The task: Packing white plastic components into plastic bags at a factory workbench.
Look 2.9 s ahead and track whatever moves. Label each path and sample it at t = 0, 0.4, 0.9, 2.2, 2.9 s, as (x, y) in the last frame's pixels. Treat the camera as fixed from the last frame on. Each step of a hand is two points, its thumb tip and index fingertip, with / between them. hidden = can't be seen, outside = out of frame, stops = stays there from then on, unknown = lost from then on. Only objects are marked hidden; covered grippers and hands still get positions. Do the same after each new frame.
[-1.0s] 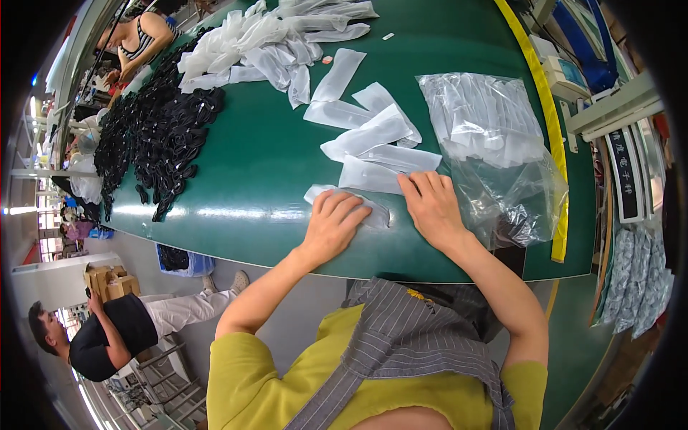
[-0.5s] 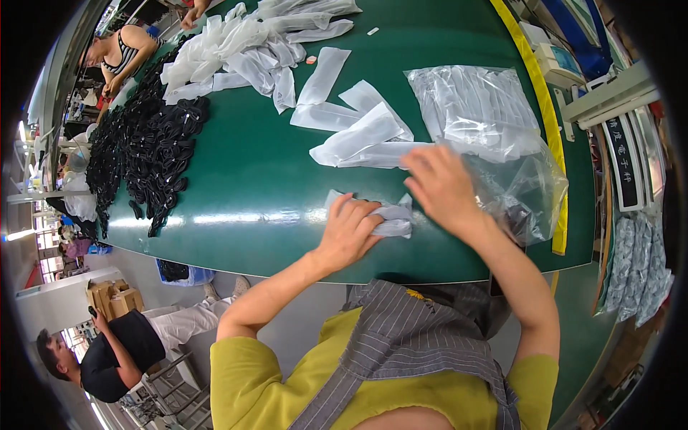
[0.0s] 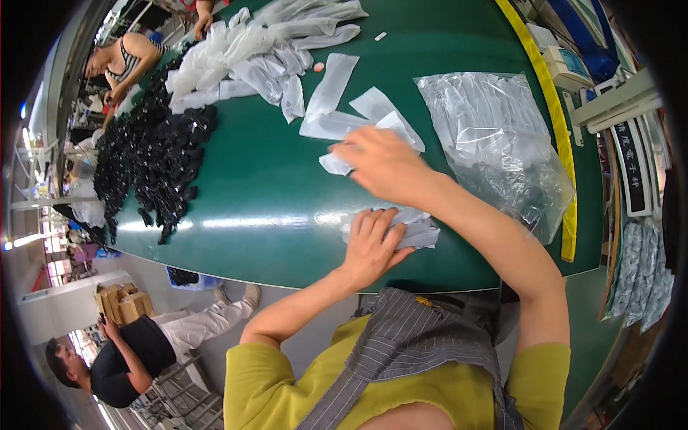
stack of white plastic sleeves: (392, 228) (386, 232) (384, 221) (446, 243) (525, 204)
white plastic sleeve: (363, 147) (380, 193) (383, 207) hidden hidden
large clear bag of white sleeves: (493, 148) (493, 148) (493, 148) (480, 134) (484, 141)
left hand: (408, 251)/(402, 225) (394, 256)/(387, 217) (392, 252)/(385, 204) (465, 184)/(477, 167) (454, 218)/(490, 213)
right hand: (357, 175)/(353, 165) (339, 187)/(339, 185) (361, 149)/(351, 140) (450, 282)/(469, 235) (514, 217)/(553, 176)

